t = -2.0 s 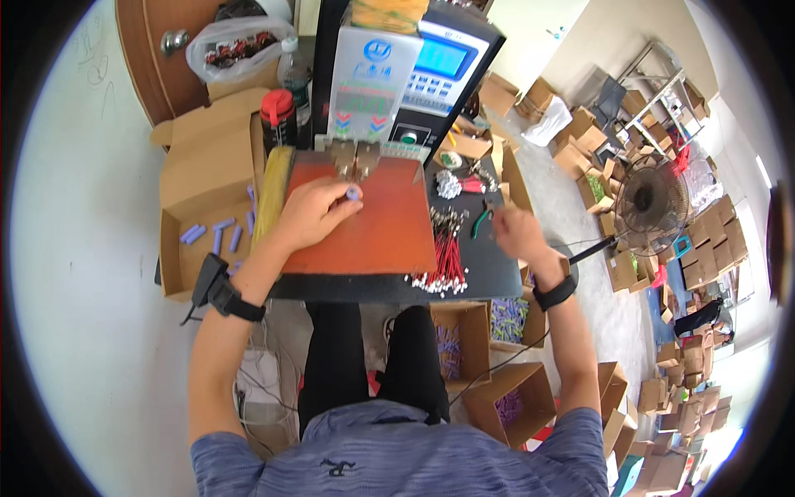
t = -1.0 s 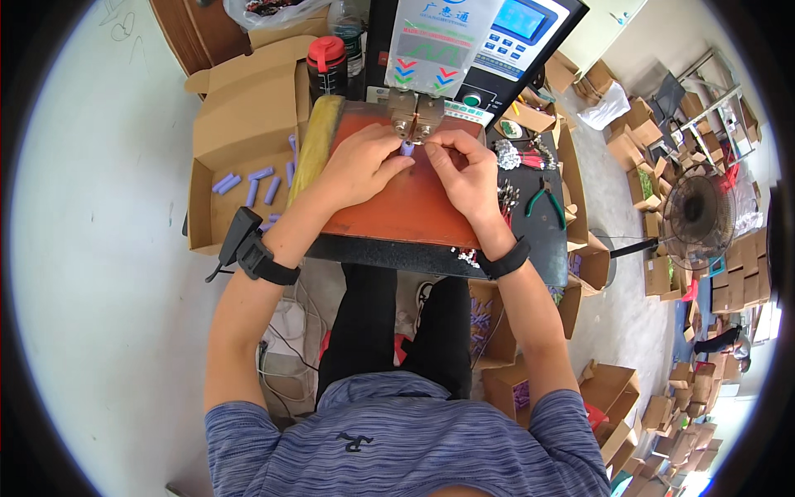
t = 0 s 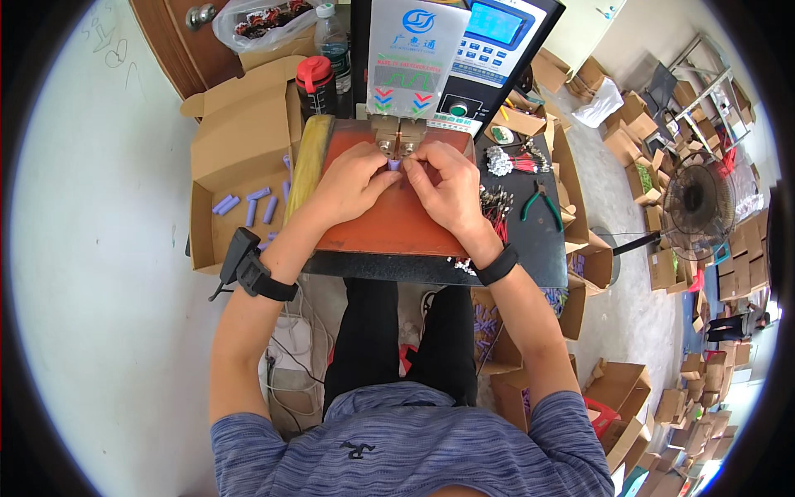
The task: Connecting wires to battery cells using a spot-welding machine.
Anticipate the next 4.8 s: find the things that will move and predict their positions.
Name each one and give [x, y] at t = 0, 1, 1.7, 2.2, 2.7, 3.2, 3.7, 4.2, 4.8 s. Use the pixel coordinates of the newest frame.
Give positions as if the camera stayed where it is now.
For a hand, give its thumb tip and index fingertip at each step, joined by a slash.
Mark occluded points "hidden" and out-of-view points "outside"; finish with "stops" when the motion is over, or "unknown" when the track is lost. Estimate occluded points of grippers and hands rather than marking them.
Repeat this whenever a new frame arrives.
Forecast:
purple battery cell: [394, 164] [395, 166] [394, 164] [396, 167] [397, 166] [408, 169] stops
red wire with white connector: [404, 160] [410, 162] [403, 162] [402, 163] [404, 163] [424, 158] [429, 152] stops
left hand: [393, 177]/[393, 166] [396, 178]/[393, 166] [398, 174]/[393, 162] [400, 173]/[396, 163] [400, 174]/[397, 160] [361, 177]/[357, 168] [256, 254]/[243, 234] [265, 249]/[264, 229] [259, 238]/[276, 218]
right hand: [411, 162]/[415, 158] [417, 166]/[420, 162] [410, 164]/[411, 161] [409, 164]/[410, 160] [412, 164]/[413, 159] [425, 165]/[428, 163] [429, 158]/[436, 160] stops

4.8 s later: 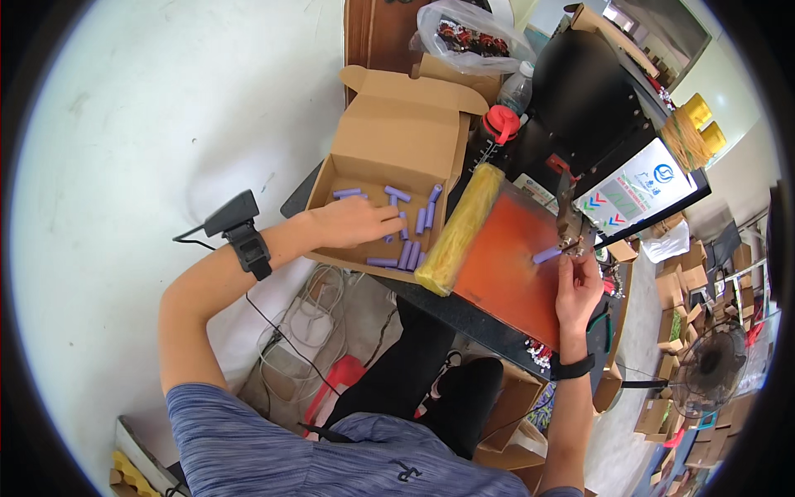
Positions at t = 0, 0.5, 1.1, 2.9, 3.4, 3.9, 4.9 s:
bunch of purple battery cells: [395, 224] [407, 250] [417, 216] [585, 366] [575, 369] [546, 370] [534, 249]
purple battery cell: hidden hidden hidden hidden [525, 394] [556, 377] [529, 250]
left hand: [373, 239]/[401, 231] [390, 276]/[419, 272] [408, 233]/[414, 214] [556, 355]/[569, 331] [555, 354]/[562, 332] [531, 366]/[533, 348] [524, 260]/[530, 246]
right hand: [566, 255]/[569, 264] [565, 255]/[570, 265] [567, 256]/[569, 264] [548, 424]/[559, 415] [512, 403]/[524, 392] [547, 382]/[557, 369] [565, 339]/[565, 344]

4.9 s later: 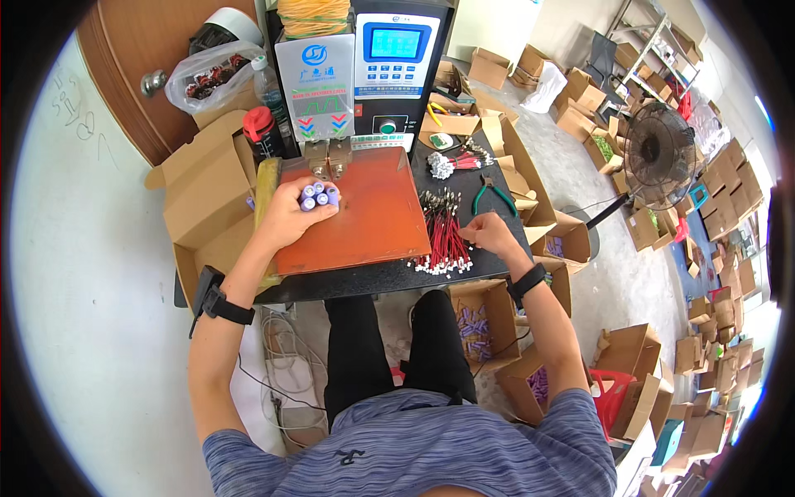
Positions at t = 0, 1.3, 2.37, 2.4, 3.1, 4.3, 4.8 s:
red wire with white connector: [457, 231] [485, 185] [354, 180] stops
left hand: [334, 207]/[334, 193] [339, 202]/[339, 190] [342, 204]/[340, 191] [342, 204]/[340, 192] [339, 203]/[334, 195] [329, 188]/[321, 183] [345, 206]/[337, 192]
right hand: [464, 232]/[469, 236] [493, 203]/[495, 203] [359, 181]/[358, 180] [360, 182]/[359, 181] [354, 189]/[355, 183] [365, 183]/[365, 176] [359, 184]/[358, 178]

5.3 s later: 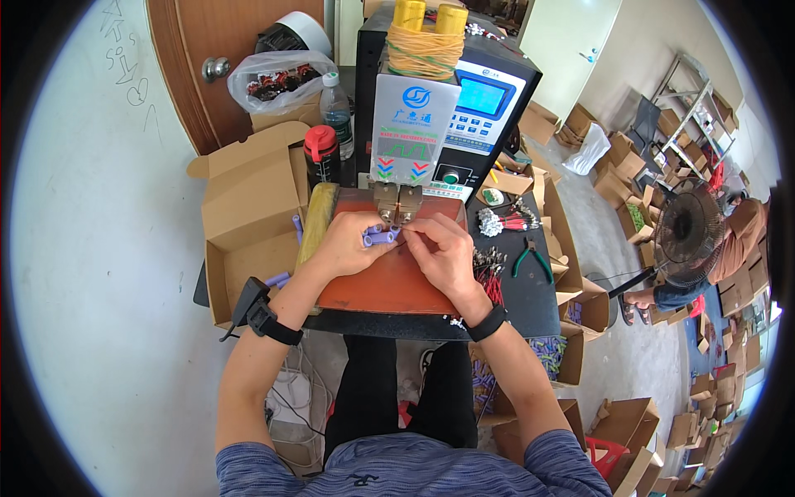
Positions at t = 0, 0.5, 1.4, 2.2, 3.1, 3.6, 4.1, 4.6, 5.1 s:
purple battery cell: [393, 234] [391, 234] [512, 303] hidden hidden hidden hidden hidden hidden
red wire with white connector: [402, 227] [401, 229] [538, 298] hidden hidden hidden hidden hidden hidden
red wire with white connector: hidden hidden hidden hidden [506, 288] [511, 272] [502, 282] [501, 295] [528, 255]
right hand: [410, 232]/[411, 226] [407, 232]/[410, 229] [527, 302]/[525, 298] [502, 301]/[500, 293] [505, 290]/[507, 281] [513, 268]/[508, 268] [507, 278]/[510, 284] [513, 297]/[504, 298] [528, 276]/[529, 277]

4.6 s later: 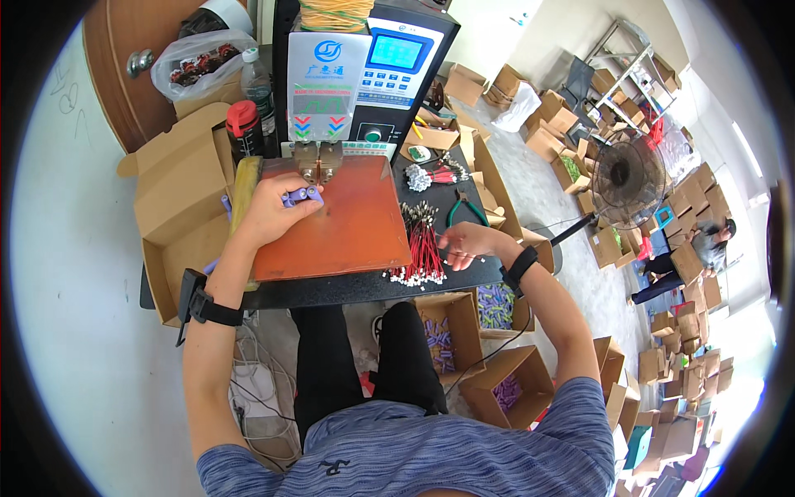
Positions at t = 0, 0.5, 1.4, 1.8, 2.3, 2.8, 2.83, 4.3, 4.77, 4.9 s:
red wire with white connector: [441, 248] [462, 206] [337, 184] [336, 187] [334, 187] stops
right hand: [453, 250]/[444, 252] [465, 226]/[467, 228] [339, 189]/[339, 185] [339, 192]/[339, 188] [337, 190]/[339, 187] [335, 190]/[338, 189] [334, 190]/[338, 190] [345, 188]/[343, 181] [339, 193]/[340, 189] [337, 193]/[338, 188]

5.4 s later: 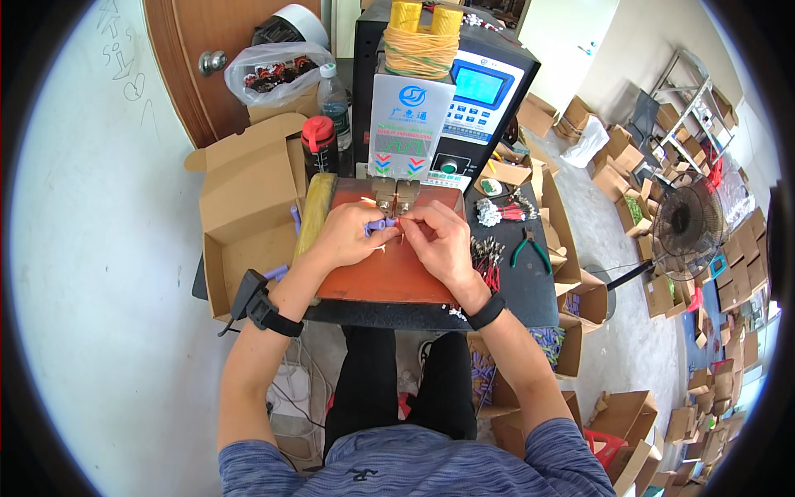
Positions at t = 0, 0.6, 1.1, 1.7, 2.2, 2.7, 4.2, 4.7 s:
bunch of purple battery cells: [378, 225] [377, 224] [378, 219] [379, 219] [387, 223] [385, 223] [354, 218] [348, 212]
red wire with white connector: [400, 219] [541, 296] hidden hidden hidden hidden hidden hidden
purple battery cell: [389, 224] [519, 304] hidden hidden hidden hidden hidden hidden
red wire with white connector: hidden hidden [493, 287] [523, 248] [434, 216] [409, 216] [387, 210] [398, 203]
left hand: [395, 232]/[392, 220] [391, 233]/[393, 221] [393, 229]/[390, 216] [392, 228]/[395, 216] [398, 236]/[395, 224] [394, 235]/[391, 224] [370, 217]/[369, 211] [363, 217]/[359, 211]
right hand: [407, 222]/[409, 218] [535, 301]/[532, 299] [496, 290]/[502, 291] [523, 270]/[520, 266] [442, 220]/[440, 214] [413, 219]/[413, 215] [405, 218]/[409, 207] [402, 214]/[409, 207]

